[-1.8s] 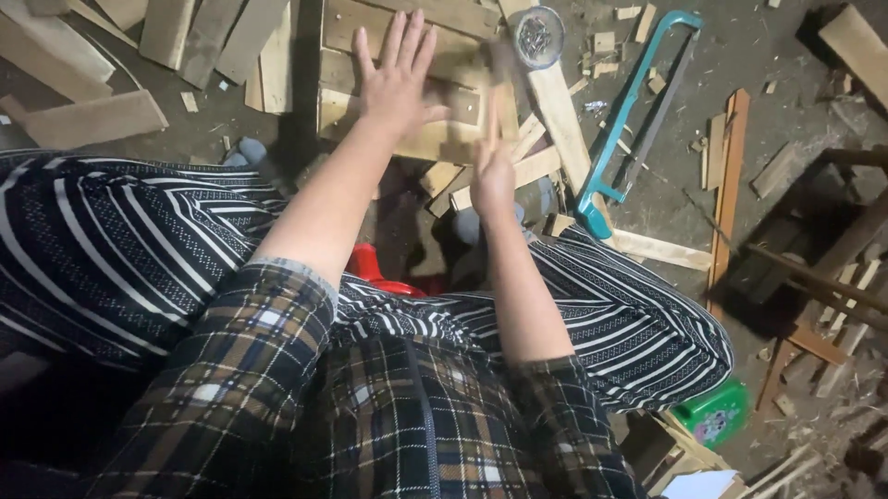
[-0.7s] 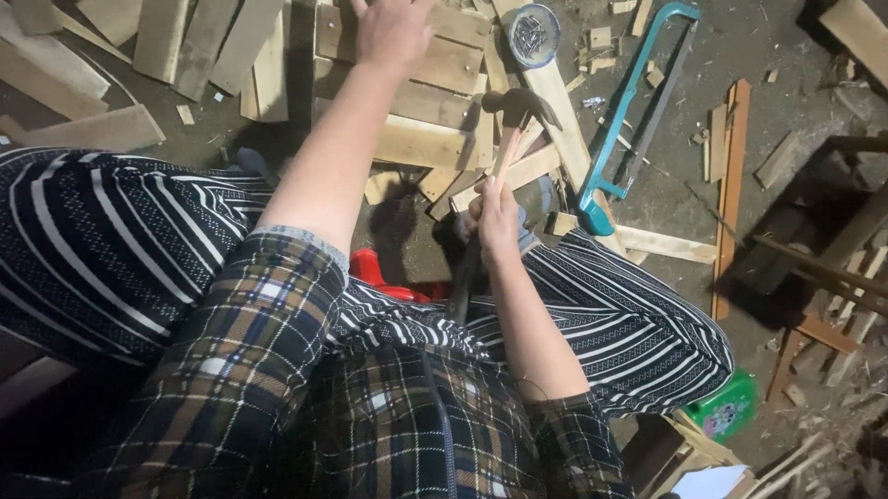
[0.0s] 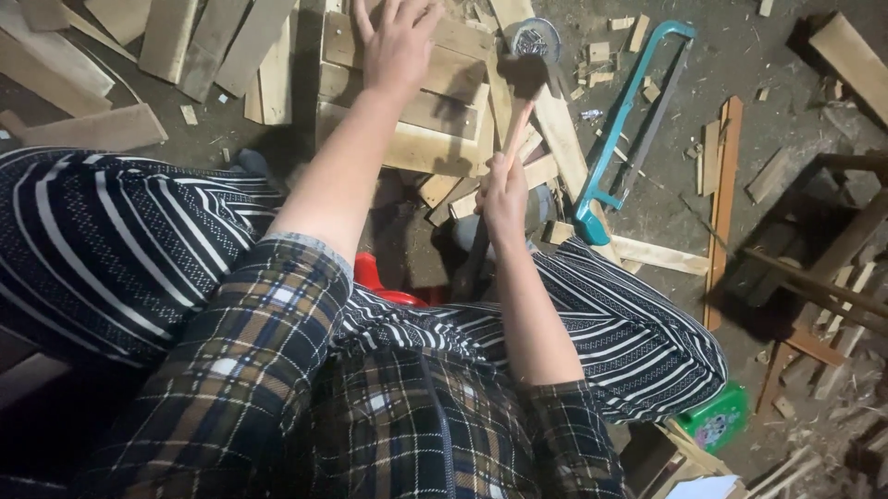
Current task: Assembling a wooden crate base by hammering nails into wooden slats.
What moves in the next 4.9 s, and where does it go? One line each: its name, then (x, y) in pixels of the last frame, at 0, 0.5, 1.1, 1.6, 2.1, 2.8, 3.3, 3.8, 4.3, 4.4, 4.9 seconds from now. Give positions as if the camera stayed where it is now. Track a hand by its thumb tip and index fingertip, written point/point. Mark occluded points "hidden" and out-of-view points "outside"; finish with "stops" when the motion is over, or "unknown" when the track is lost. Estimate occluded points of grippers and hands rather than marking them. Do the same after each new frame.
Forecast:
claw hammer: (512, 144) (496, 135) (549, 172) (541, 177) (515, 166) stops
left hand: (427, 37)/(441, 3) (429, 34)/outside (492, 116)/(494, 73) (447, 83)/(429, 33) (439, 87)/(418, 34) (449, 94)/(432, 34) stops
right hand: (500, 157)/(488, 164) (489, 145)/(482, 150) (541, 175)/(548, 180) (528, 183)/(555, 176) (525, 178)/(543, 166) (534, 103)/(541, 92) (535, 60)/(548, 51) (558, 59)/(560, 52) (545, 74)/(556, 52) (544, 77)/(555, 53) (557, 69)/(560, 60)

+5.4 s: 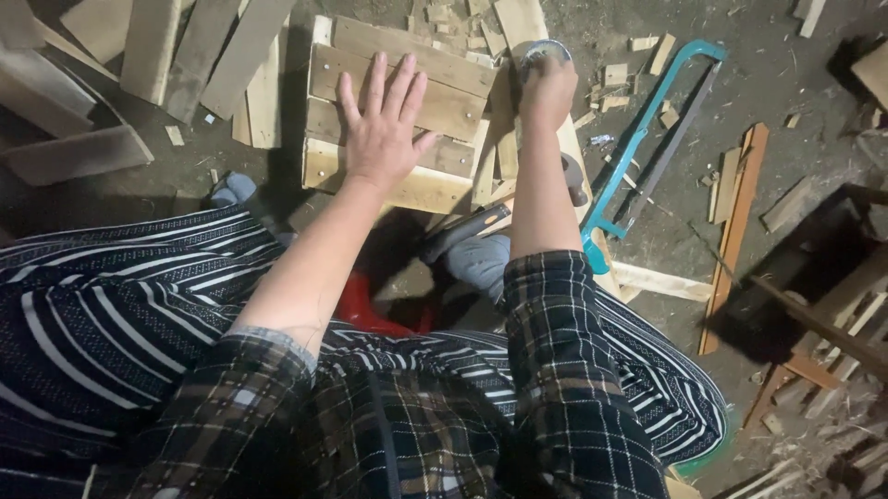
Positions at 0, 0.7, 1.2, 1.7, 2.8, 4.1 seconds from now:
right hand: (537, 69)/(535, 64) (561, 72)/(562, 68) (530, 88)/(537, 75) (520, 96)/(527, 87) (558, 78)/(548, 72) (536, 83)/(542, 61)

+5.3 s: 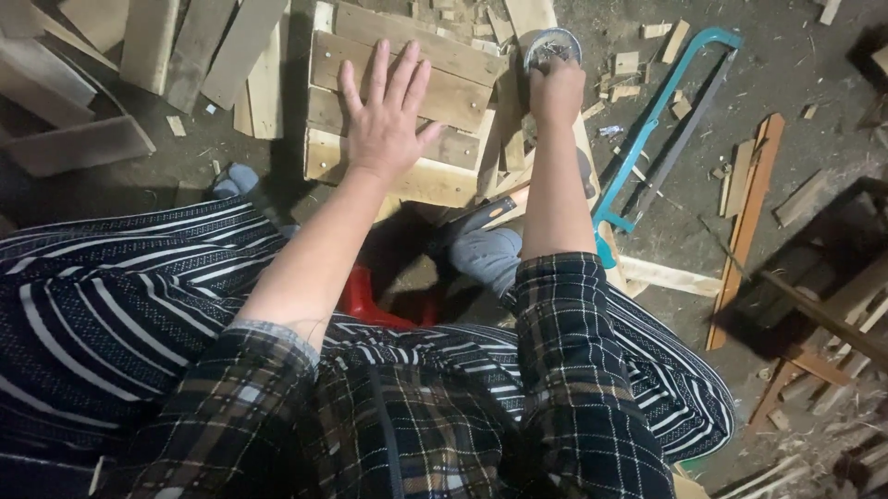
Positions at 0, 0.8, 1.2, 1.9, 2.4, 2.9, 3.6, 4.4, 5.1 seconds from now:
right hand: (538, 72)/(541, 68) (553, 47)/(550, 55) (548, 40)/(553, 46) (502, 74)/(505, 69) (497, 77)/(498, 73) (497, 77)/(500, 70) (495, 82)/(501, 76) (497, 78)/(503, 76) (543, 123)/(570, 113)

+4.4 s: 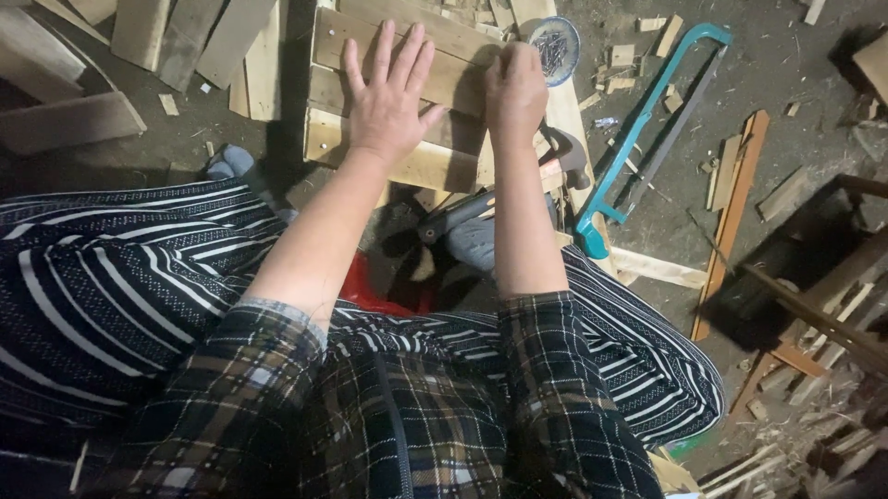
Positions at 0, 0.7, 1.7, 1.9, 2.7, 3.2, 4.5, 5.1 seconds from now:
claw hammer: (488, 200) (488, 200) (517, 154) (517, 139) (529, 118) (526, 134) (512, 189) (512, 189)
left hand: (445, 102)/(428, 38) (448, 103)/(430, 37) (446, 101)/(433, 23) (440, 101)/(432, 24) (445, 102)/(435, 20) (452, 104)/(432, 23) (432, 104)/(402, 42) (436, 108)/(408, 44)
right hand: (500, 60)/(507, 57) (545, 108)/(572, 98) (505, 162)/(524, 132) (499, 150)/(520, 117) (511, 134)/(541, 101) (507, 149)/(546, 107) (553, 105)/(555, 98) (550, 56)/(556, 44)

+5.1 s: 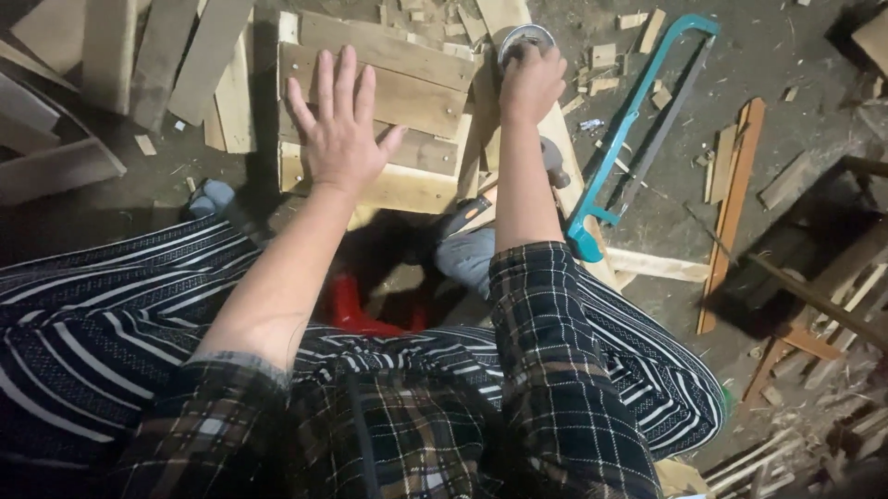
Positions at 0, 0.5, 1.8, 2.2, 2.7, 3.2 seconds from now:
small metal nail: hidden (533, 44) (439, 26) hidden hidden hidden
left hand: (401, 126)/(366, 66) (403, 127)/(366, 66) (398, 123)/(358, 64) (391, 126)/(355, 63) (394, 128)/(359, 71) (380, 119)/(357, 70)
right hand: (516, 61)/(520, 48) (530, 49)/(532, 47) (441, 37)/(438, 30) (316, 25)/(314, 14) (309, 32)/(302, 13) (318, 27)/outside

